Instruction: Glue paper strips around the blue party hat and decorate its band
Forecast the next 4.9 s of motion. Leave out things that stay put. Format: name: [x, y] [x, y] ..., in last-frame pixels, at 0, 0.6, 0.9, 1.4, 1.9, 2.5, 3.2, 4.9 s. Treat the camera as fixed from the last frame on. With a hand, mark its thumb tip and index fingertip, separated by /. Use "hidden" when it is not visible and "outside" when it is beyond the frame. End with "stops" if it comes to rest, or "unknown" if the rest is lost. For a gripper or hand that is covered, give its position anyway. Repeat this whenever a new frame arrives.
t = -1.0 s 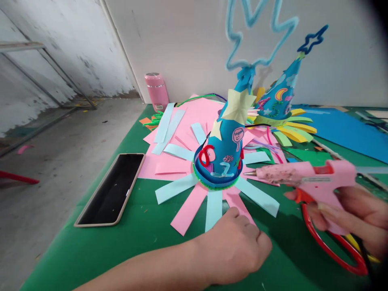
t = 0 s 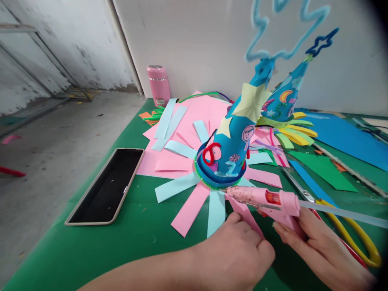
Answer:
pink hot glue gun: [273, 202] [270, 204] [266, 203] [266, 203] [264, 202] [265, 202] [264, 202] hidden
left hand: [263, 262]/[256, 259] [259, 261]/[256, 261] [260, 261]/[257, 258] [260, 261]/[257, 256] [261, 261]/[257, 257] [259, 262]/[256, 257] [259, 260]/[255, 258] [250, 251]/[248, 262]
right hand: [275, 228]/[267, 204] [273, 226]/[266, 211] [267, 221]/[256, 199] [267, 221]/[261, 204] [267, 222]/[260, 204] [266, 222]/[257, 196] [268, 221]/[259, 202] unknown

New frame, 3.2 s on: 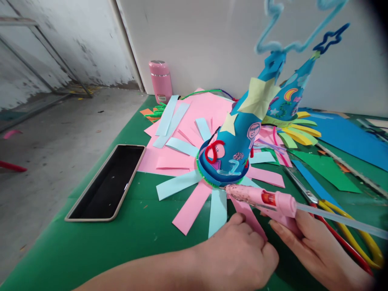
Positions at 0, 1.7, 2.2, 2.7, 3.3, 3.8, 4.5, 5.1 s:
pink hot glue gun: [270, 201] hidden hidden [339, 180] stops
left hand: [261, 260]/[257, 258] [253, 251]/[250, 262] [219, 205]/[222, 211] [222, 201]/[222, 209] [219, 198]/[221, 211] [216, 203]/[218, 216] [216, 214]/[215, 217] [216, 213]/[216, 217]

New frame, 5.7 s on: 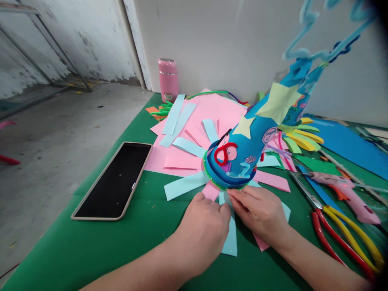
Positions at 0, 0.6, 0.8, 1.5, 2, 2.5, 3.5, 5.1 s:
blue party hat with pink and light blue strips: [251, 145] [251, 145] [251, 145] [252, 142] [326, 93] [261, 138] stops
left hand: [224, 216]/[224, 218] [224, 215]/[225, 216] [224, 214]/[224, 215] [200, 176]/[201, 176] [171, 164]/[172, 159] [177, 166]/[179, 165] [238, 203]/[260, 222] [279, 207]/[282, 216]
right hand: [232, 197]/[228, 194] [243, 196]/[239, 191] [271, 175]/[281, 166] [256, 147]/[252, 106] [308, 104]/[335, 17] [239, 133]/[280, 87] [249, 240]/[240, 226] [264, 231]/[267, 236]

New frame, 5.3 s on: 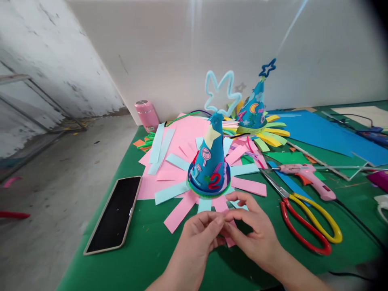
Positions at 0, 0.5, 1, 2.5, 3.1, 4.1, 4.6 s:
pink hot glue gun: [306, 172] [306, 172] [306, 172] hidden [257, 220] [248, 219] [245, 218]
left hand: [227, 216]/[230, 221] [223, 213]/[223, 222] [213, 211]/[213, 218] [211, 227]/[216, 233] [203, 218]/[206, 222] stops
right hand: [228, 221]/[224, 221] [229, 220]/[220, 215] [259, 199]/[255, 187] unknown

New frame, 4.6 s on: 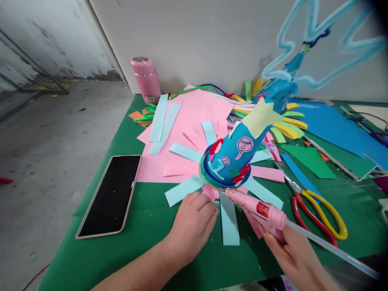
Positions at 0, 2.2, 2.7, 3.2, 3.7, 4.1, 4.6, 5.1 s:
pink hot glue gun: [263, 213] [323, 169] stops
left hand: [216, 209]/[216, 213] [242, 206]/[242, 218] [236, 203]/[237, 218] [223, 210]/[227, 212] [224, 213]/[223, 220] [223, 214]/[224, 219] [223, 213]/[223, 222] [223, 214]/[223, 222]
right hand: [263, 228]/[253, 208] [303, 194]/[301, 184] [237, 211]/[233, 205] [233, 200]/[230, 199] [223, 192]/[223, 192] [224, 191]/[224, 191] [224, 191]/[229, 195] [224, 190]/[229, 192]

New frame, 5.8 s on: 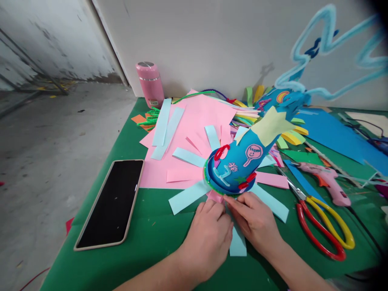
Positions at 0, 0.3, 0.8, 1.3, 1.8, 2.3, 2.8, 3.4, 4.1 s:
left hand: [230, 221]/[229, 230] [229, 220]/[229, 230] [245, 236]/[246, 222] [258, 263]/[251, 222] [253, 253]/[244, 218] [257, 246]/[253, 213] [274, 201]/[273, 213] [258, 225]/[255, 240] [256, 218]/[255, 232]
right hand: [232, 207]/[222, 197] [232, 206]/[222, 196] [282, 185]/[281, 179] [261, 155]/[258, 157] [253, 151]/[250, 150] [274, 148]/[270, 143] [276, 207]/[261, 195] [268, 215]/[255, 213] [272, 211]/[262, 210]

